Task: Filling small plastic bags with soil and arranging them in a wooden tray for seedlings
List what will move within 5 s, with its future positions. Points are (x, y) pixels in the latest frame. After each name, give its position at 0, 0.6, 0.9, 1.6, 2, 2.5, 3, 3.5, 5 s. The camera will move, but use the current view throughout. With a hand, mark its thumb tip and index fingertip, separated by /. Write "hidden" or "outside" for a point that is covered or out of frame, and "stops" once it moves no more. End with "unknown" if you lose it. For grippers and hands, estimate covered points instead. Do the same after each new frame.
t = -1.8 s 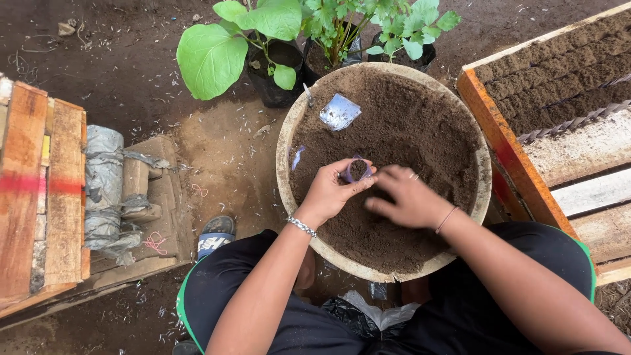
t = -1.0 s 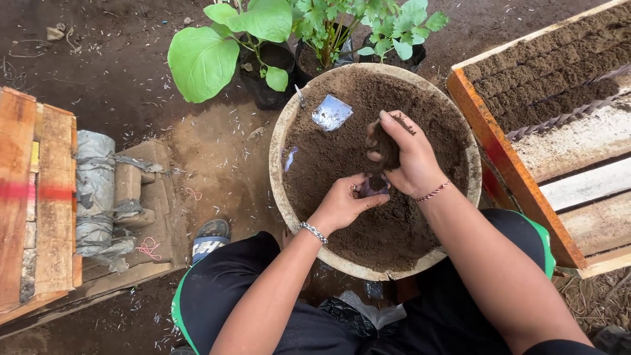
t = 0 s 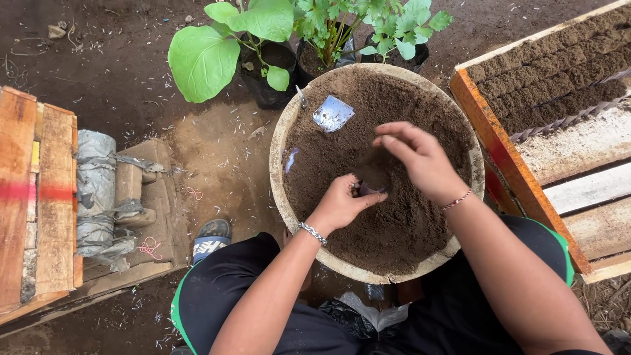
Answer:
small clear plastic seedling bag: (369, 185) (397, 158) (429, 149) (421, 150) (402, 161) (391, 164) (392, 167) (503, 133) hidden
left hand: (382, 198)/(382, 179) (374, 152)/(378, 139) (383, 171)/(377, 160) (419, 173)/(413, 138) (397, 183)/(396, 150) (393, 178)/(387, 146) (383, 186)/(386, 149) (386, 183)/(384, 154) (363, 187)/(360, 167)
right hand: (387, 141)/(375, 136) (382, 169)/(385, 166) (414, 161)/(418, 153) (407, 155)/(405, 152) (400, 168)/(404, 141) (393, 180)/(394, 145) (388, 180)/(386, 158) (489, 145)/(492, 126) (509, 55)/(510, 60)

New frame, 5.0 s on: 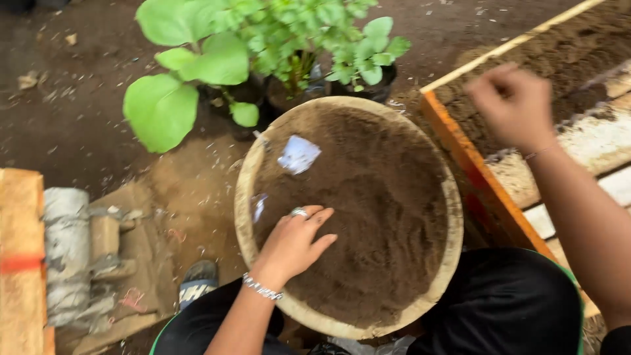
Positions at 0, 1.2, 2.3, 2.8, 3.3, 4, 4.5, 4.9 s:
small clear plastic seedling bag: hidden (331, 146) (327, 217) (320, 219) (321, 216) (319, 217) (329, 215) (327, 207)
left hand: (334, 236)/(331, 211) (295, 212)/(285, 183) (312, 222)/(318, 224) (304, 219)/(311, 217) (305, 222)/(311, 214) (322, 228)/(313, 231) (318, 228)/(306, 214) (317, 229)/(311, 201)
right hand: (470, 84)/(473, 88) (343, 150)/(344, 148) (334, 224)/(339, 205) (332, 229)/(327, 223) (334, 222)/(329, 216) (323, 228)/(320, 218) (339, 211)/(334, 211) (340, 205)/(339, 198)

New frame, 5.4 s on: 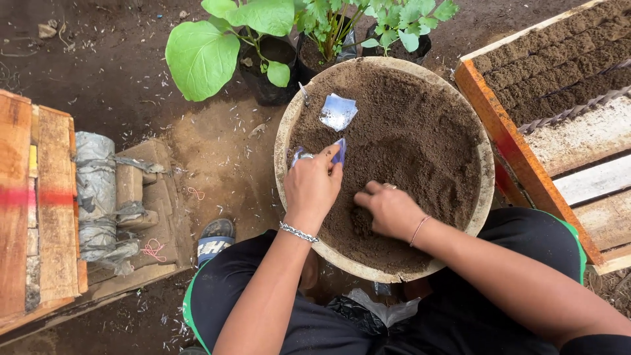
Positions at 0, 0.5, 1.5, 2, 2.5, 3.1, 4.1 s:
small clear plastic seedling bag: (337, 152) (400, 199) (365, 156) (368, 171) (388, 155) (370, 168) (391, 181)
left hand: (336, 165)/(338, 146) (401, 200)/(397, 188) (359, 170)/(359, 152) (366, 183)/(365, 165) (363, 164)/(363, 135) (384, 184)/(376, 160) (405, 187)/(402, 169)
right hand: (381, 216)/(358, 201) (375, 132)/(383, 134) (377, 199)/(376, 183) (396, 148)/(395, 142) (380, 168)/(379, 153) (393, 171)/(397, 165) (415, 109)/(417, 130)

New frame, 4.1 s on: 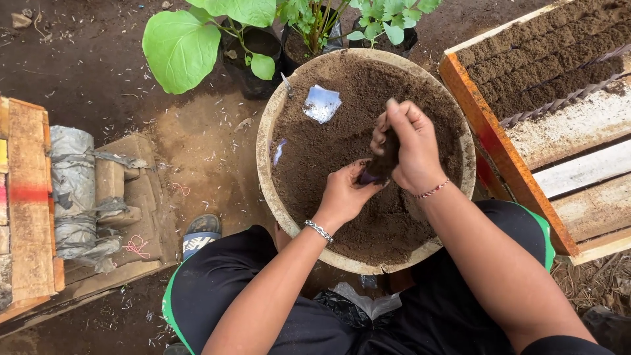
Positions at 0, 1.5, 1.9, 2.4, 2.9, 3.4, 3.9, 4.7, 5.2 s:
small clear plastic seedling bag: (371, 176) (391, 140) (405, 138) (420, 133) (438, 128) (443, 129) (444, 133) (483, 128) (583, 112)
left hand: (384, 182)/(381, 163) (401, 153)/(394, 127) (416, 151)/(410, 123) (429, 145)/(425, 120) (447, 143)/(443, 119) (451, 144)/(449, 119) (454, 146)/(451, 126) (490, 140)/(492, 112) (463, 129)/(447, 103)
right hand: (391, 103)/(394, 124) (558, 142)/(524, 120) (564, 141)/(539, 116) (573, 127)/(558, 106) (587, 119)/(577, 98) (596, 113)/(590, 94) (608, 110)/(610, 86) (483, 152)/(476, 119) (558, 117)/(551, 116)

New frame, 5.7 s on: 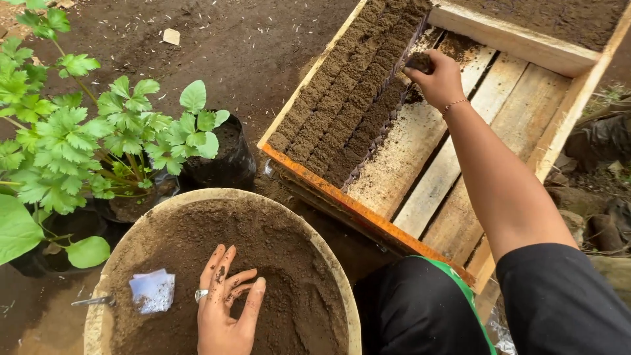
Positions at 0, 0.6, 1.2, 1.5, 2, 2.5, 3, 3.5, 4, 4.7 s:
small clear plastic seedling bag: (419, 64) (402, 77) hidden hidden hidden hidden hidden hidden hidden hidden
small clear plastic seedling bag: hidden hidden (134, 305) (128, 294) (125, 283) outside outside outside outside outside
left hand: (260, 282)/(231, 247) (257, 280)/(253, 260) outside/(260, 337) outside outside outside outside outside outside outside
right hand: (407, 74)/(413, 70) (450, 43)/(424, 50) (151, 295)/(149, 264) (143, 282)/(141, 274) (148, 271)/(148, 262) outside outside outside outside (217, 345)/(217, 338)

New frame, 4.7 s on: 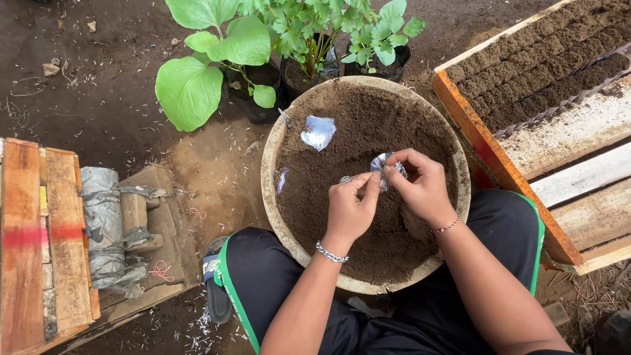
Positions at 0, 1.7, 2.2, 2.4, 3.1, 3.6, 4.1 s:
small clear plastic seedling bag: (386, 168) hidden hidden hidden hidden (348, 184) (322, 176)
left hand: (377, 177)/(384, 176) (364, 189)/(365, 193) (344, 190)/(343, 199) (347, 193)/(348, 195) (372, 209)/(368, 198) (356, 193)/(356, 178) (332, 186)/(328, 170)

